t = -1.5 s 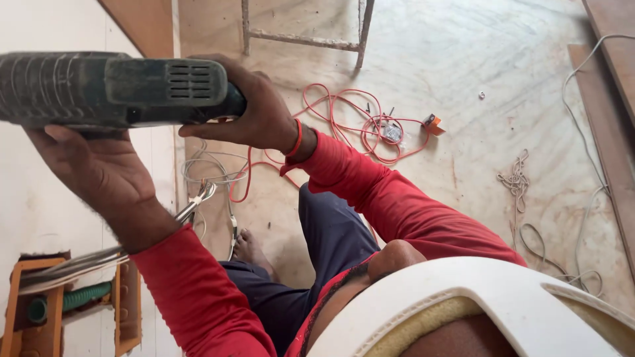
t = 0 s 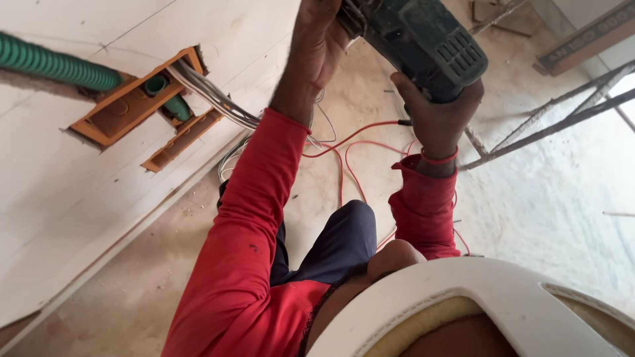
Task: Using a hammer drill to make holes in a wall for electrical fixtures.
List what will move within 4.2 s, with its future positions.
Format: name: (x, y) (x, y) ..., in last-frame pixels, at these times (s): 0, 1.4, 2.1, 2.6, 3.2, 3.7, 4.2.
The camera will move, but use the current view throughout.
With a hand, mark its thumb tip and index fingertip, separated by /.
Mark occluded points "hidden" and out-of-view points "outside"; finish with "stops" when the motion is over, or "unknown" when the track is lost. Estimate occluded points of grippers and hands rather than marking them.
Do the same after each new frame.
dark green hammer drill: (417, 42) (370, 140) (348, 134) (343, 130) (337, 133) (338, 138) (342, 122)
left hand: outside (353, 93)/(348, 100) (323, 91)/(314, 98) (322, 90)/(318, 100) (313, 91)/(308, 99) (304, 100)/(313, 105) (321, 86)/(314, 89)
right hand: (396, 77)/(432, 57) (375, 170)/(381, 166) (358, 162)/(367, 154) (351, 162)/(371, 142) (347, 167)/(370, 142) (348, 168)/(364, 146) (361, 167)/(384, 143)

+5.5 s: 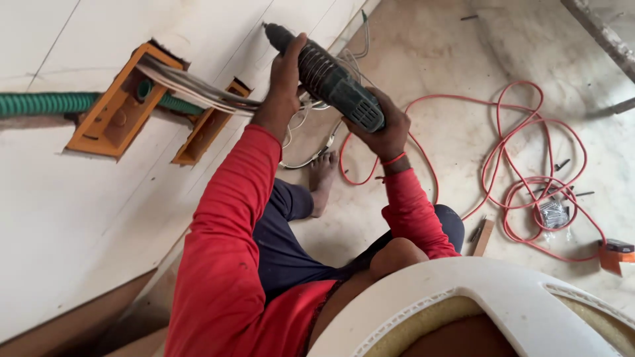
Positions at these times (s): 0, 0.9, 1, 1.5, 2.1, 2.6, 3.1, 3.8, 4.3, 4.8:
dark green hammer drill: (330, 81) (352, 96) (358, 99) (406, 119) (357, 125) (356, 116) (352, 118) (360, 114) (354, 112) (354, 111)
bundle of grey, white and black wires: (243, 106) (243, 106) (243, 106) (243, 106) (243, 106) (243, 106) (243, 106) (243, 106) (274, 143) (288, 138)
left hand: (301, 40)/(306, 50) (318, 44)/(313, 58) (324, 47)/(321, 61) (395, 64)/(385, 76) (351, 90)/(330, 97) (344, 84)/(311, 88) (338, 88)/(308, 89) (324, 96)/(321, 94) (318, 162)/(305, 157) (329, 141)/(317, 135)
right hand: (346, 118)/(369, 88) (356, 136)/(363, 121) (362, 140)/(371, 127) (415, 139)/(410, 140) (372, 133)/(360, 143) (370, 121)/(358, 132) (367, 123)/(355, 136) (374, 119)/(366, 132) (368, 121)/(360, 134) (365, 121)/(360, 132)

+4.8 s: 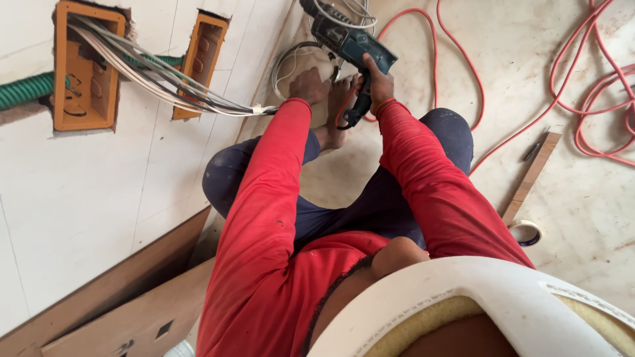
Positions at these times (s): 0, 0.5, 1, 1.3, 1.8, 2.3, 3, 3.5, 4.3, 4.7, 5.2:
dark green hammer drill: (350, 44) (351, 43) (348, 47) (350, 51) (396, 64) (540, 82) outside hidden hidden hidden hidden
bundle of grey, white and black wires: (256, 110) (267, 98) (302, 100) stops
left hand: (331, 83)/(317, 77) (341, 102)/(328, 77) (347, 136)/(347, 90) (370, 153)/(373, 106) (421, 145)/(427, 98) unknown
right hand: (365, 55)/(363, 69) (363, 53)/(360, 67) (360, 57)/(359, 69) (361, 68)/(355, 81) (408, 101)/(404, 99) (510, 113)/(507, 108) (589, 1)/outside unknown

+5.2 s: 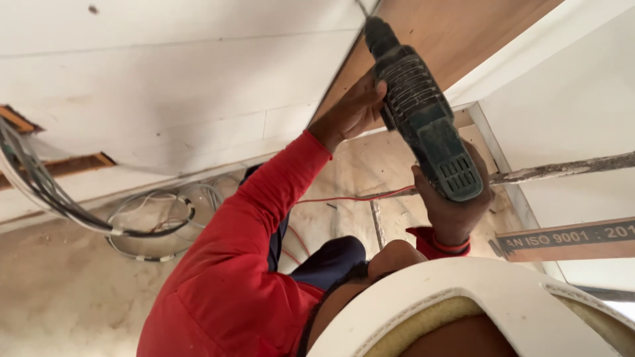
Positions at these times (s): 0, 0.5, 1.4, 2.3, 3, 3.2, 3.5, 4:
dark green hammer drill: (425, 119) (419, 119) (423, 120) (421, 115) (408, 107) (408, 108) (409, 113) (425, 122)
left hand: (383, 82)/(406, 61) (373, 90)/(404, 63) (377, 85)/(399, 69) (371, 79)/(396, 73) (361, 75)/(390, 68) (360, 72)/(388, 63) (361, 77)/(389, 69) (370, 86)/(394, 73)
right hand: (414, 171)/(460, 141) (410, 176)/(462, 145) (412, 172)/(455, 149) (405, 167)/(449, 142) (399, 160)/(443, 132) (395, 160)/(436, 133) (393, 170)/(415, 163) (411, 173)/(436, 164)

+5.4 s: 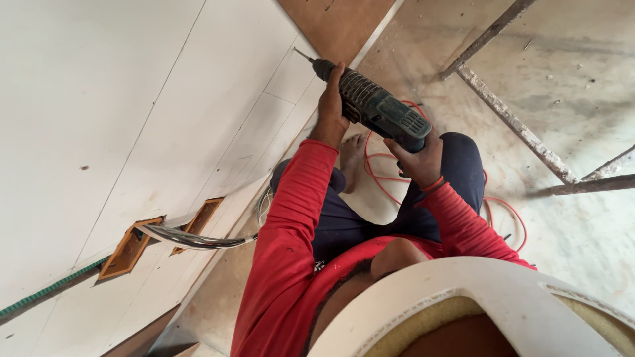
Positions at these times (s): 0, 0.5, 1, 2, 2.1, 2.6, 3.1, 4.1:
dark green hammer drill: (377, 107) (382, 105) (375, 110) (290, 205) (289, 207) (262, 218) (319, 139) (324, 149)
left hand: (341, 65)/(351, 72) (346, 66)/(353, 71) (343, 67)/(351, 76) (248, 196)/(258, 195) (246, 200)/(254, 200) (220, 213)/(227, 216) (287, 106)/(294, 114) (317, 123)/(312, 132)
right hand: (388, 141)/(401, 124) (392, 137)/(403, 123) (387, 143)/(405, 116) (324, 220)/(315, 189) (323, 219)/(312, 189) (299, 230)/(287, 202) (329, 165)/(333, 155) (335, 154)/(328, 166)

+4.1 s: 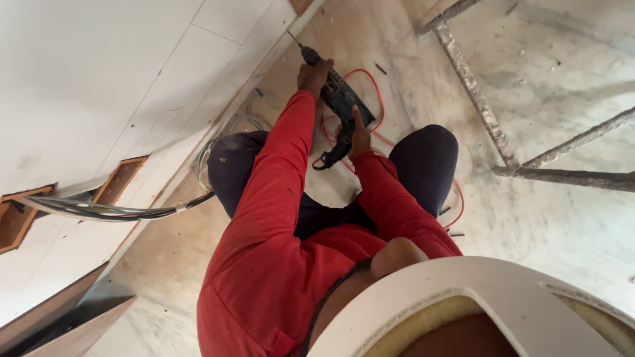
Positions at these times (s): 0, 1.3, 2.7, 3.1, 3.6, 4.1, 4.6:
dark green hammer drill: (339, 97) (335, 93) (339, 79) (351, 78) (368, 94) (366, 100) (397, 99)
left hand: (333, 62)/(322, 72) (324, 55)/(309, 64) (328, 40)/(325, 49) (341, 38)/(331, 47) (372, 65)/(351, 71) (366, 77)/(349, 82) (335, 40)/(343, 29)
right hand: (356, 106)/(343, 119) (347, 99)/(341, 111) (355, 91)/(347, 105) (371, 89)/(357, 103) (369, 109)/(407, 109) (360, 118)/(383, 89) (403, 88)/(407, 86)

